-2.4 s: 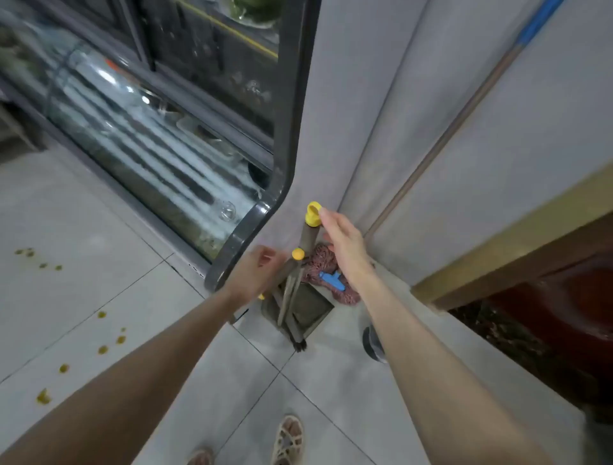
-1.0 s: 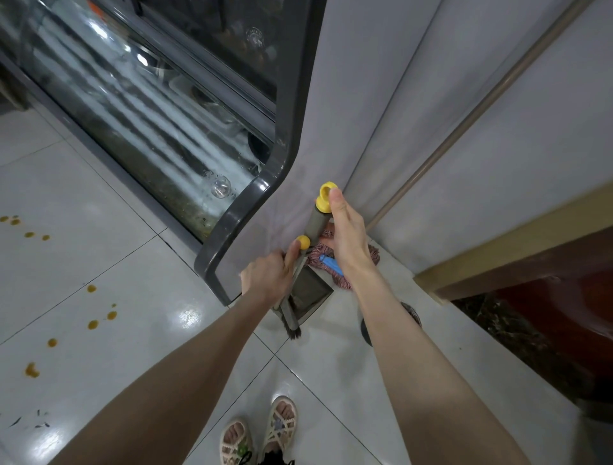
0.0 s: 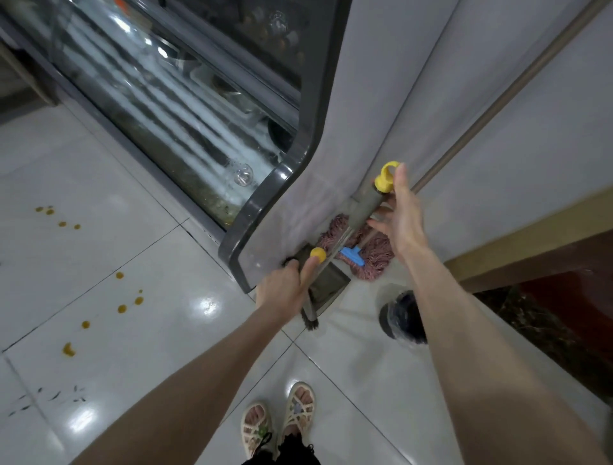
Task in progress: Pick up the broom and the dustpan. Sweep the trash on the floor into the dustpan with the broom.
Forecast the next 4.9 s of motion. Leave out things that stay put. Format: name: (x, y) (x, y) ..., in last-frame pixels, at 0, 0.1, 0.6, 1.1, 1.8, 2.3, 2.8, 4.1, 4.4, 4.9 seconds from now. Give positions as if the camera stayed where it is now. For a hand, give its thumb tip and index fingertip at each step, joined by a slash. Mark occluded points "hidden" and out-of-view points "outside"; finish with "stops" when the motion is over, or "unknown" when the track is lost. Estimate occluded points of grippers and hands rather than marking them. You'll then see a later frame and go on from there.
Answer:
gray broom with yellow cap: (343, 240) (340, 241) (333, 275) (335, 311) (332, 431) (261, 460) outside outside outside outside
gray long-handled dustpan: (321, 283) (321, 284) (322, 306) (318, 327) outside outside outside hidden hidden hidden
left hand: (317, 256)/(299, 274) (319, 248)/(302, 269) (319, 265)/(305, 299) (320, 302)/(312, 339) (244, 421)/outside outside outside unknown
right hand: (396, 162)/(376, 172) (386, 172)/(367, 179) (379, 211)/(362, 221) (363, 260)/(345, 277) (329, 385)/(317, 371) (231, 456)/(244, 446) outside outside outside outside

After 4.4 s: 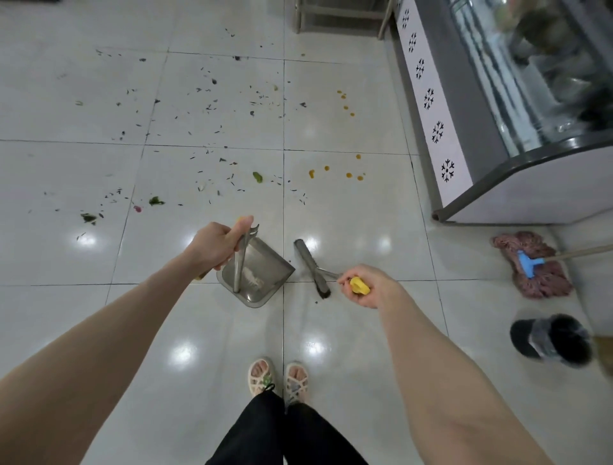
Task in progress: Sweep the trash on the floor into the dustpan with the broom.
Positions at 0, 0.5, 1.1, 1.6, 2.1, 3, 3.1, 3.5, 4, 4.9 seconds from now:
gray broom with yellow cap: (325, 273) (333, 278) (198, 211) (189, 156) (247, 119) (150, 86) (142, 84) (165, 91) (192, 102) (164, 95)
gray long-handled dustpan: (256, 271) (234, 271) (117, 192) (90, 130) (137, 79) (68, 54) (52, 52) (38, 43) (78, 55) (65, 63)
left hand: (251, 213)/(236, 249) (205, 210)/(195, 247) (97, 128)/(86, 162) (86, 84)/(78, 117) (121, 31)/(111, 58) (49, 12)/(45, 42) (38, 11)/(32, 40) (31, 6)/(22, 36) (52, 13)/(50, 45) (40, 27)/(34, 54)
right hand: (341, 282)/(345, 276) (325, 277)/(334, 273) (192, 217)/(198, 209) (199, 162)/(199, 157) (246, 122)/(248, 117) (150, 96)/(153, 91) (147, 93)/(148, 87) (167, 98)/(169, 93) (186, 107)/(191, 108) (160, 105)/(162, 100)

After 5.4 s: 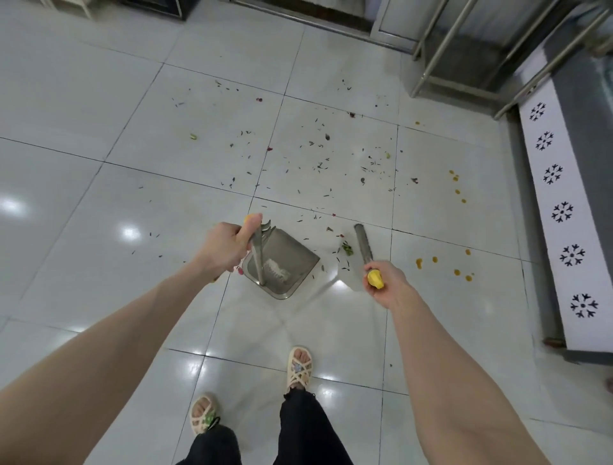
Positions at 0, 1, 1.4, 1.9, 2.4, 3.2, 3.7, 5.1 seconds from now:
gray broom with yellow cap: (367, 257) (72, 322) (9, 350) (91, 309) (165, 288) outside outside outside
gray long-handled dustpan: (280, 263) outside outside outside outside outside outside outside
vegetable scraps and seed shells: (189, 272) (189, 272) (187, 272) (184, 273) (252, 265) (240, 257) stops
left hand: (259, 212)/(247, 249) outside outside outside outside outside outside outside
right hand: (362, 269)/(367, 263) (89, 306)/(89, 308) (31, 320)/(37, 314) (113, 280)/(111, 281) (174, 273)/(187, 274) outside outside outside

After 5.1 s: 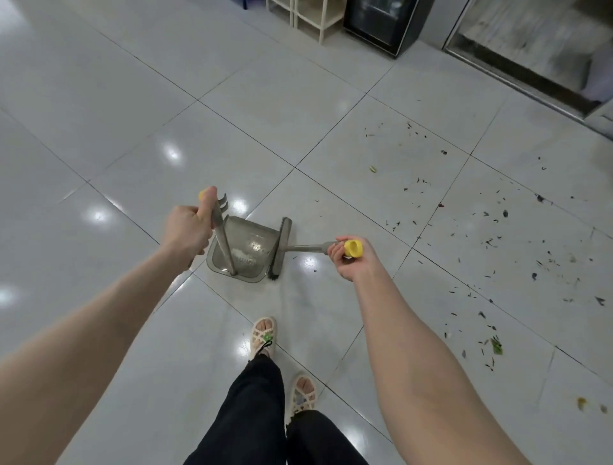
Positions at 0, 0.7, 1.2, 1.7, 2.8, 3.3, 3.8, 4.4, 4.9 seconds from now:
gray broom with yellow cap: (305, 248) (355, 239) (378, 238) (338, 181) (390, 171) (368, 175) (346, 185) (396, 230) (454, 272)
gray long-handled dustpan: (243, 249) (286, 202) (305, 191) (282, 153) (334, 124) (326, 126) (315, 127) (362, 178) (425, 218)
left hand: (213, 186)/(215, 226) (276, 150)/(266, 180) (296, 136)/(284, 165) (275, 101)/(265, 132) (328, 75)/(316, 105) (326, 73)/(312, 100) (331, 86)/(310, 112) (376, 128)/(353, 153) (429, 160)/(405, 186)
right hand: (335, 239)/(337, 241) (390, 239)/(387, 238) (401, 233)/(402, 236) (366, 179)/(366, 178) (419, 174)/(422, 172) (398, 184)/(397, 183) (373, 194)/(368, 202) (422, 262)/(425, 260) (477, 296)/(482, 298)

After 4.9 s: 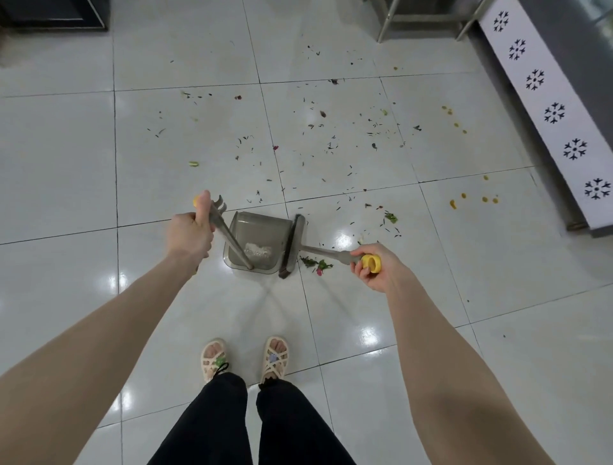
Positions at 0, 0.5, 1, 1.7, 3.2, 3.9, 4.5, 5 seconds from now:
gray broom with yellow cap: (320, 252) (309, 243) (304, 240) (210, 151) outside outside outside outside
gray long-handled dustpan: (257, 243) (250, 233) (241, 234) (140, 166) outside outside outside outside
left hand: (207, 190)/(211, 230) (210, 184)/(212, 223) (199, 186)/(201, 226) (62, 98)/(82, 144) outside outside outside outside
right hand: (351, 257)/(355, 256) (322, 249)/(326, 247) (310, 237)/(318, 240) (217, 147)/(224, 145) outside outside outside outside

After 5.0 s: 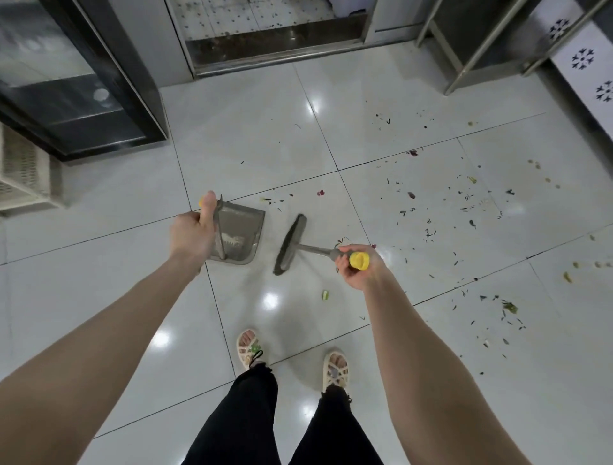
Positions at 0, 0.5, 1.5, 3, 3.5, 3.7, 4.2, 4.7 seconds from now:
gray broom with yellow cap: (313, 249) (433, 278) (386, 366) (361, 264) (384, 221) (402, 221) (322, 177) (230, 126)
gray long-handled dustpan: (235, 233) (353, 268) (338, 368) (305, 269) (312, 211) (317, 205) (251, 162) (152, 115)
left hand: (212, 189)/(212, 228) (321, 223)/(317, 257) (316, 339)/(306, 356) (276, 230)/(275, 264) (287, 165)/(283, 207) (279, 155)/(283, 200) (201, 108)/(211, 152) (103, 65)/(120, 113)
right hand: (339, 250)/(347, 250) (462, 278)/(470, 280) (415, 358)/(421, 363) (386, 262)/(393, 262) (407, 215)/(415, 212) (418, 215)/(426, 213) (347, 170)/(352, 168) (253, 120)/(259, 116)

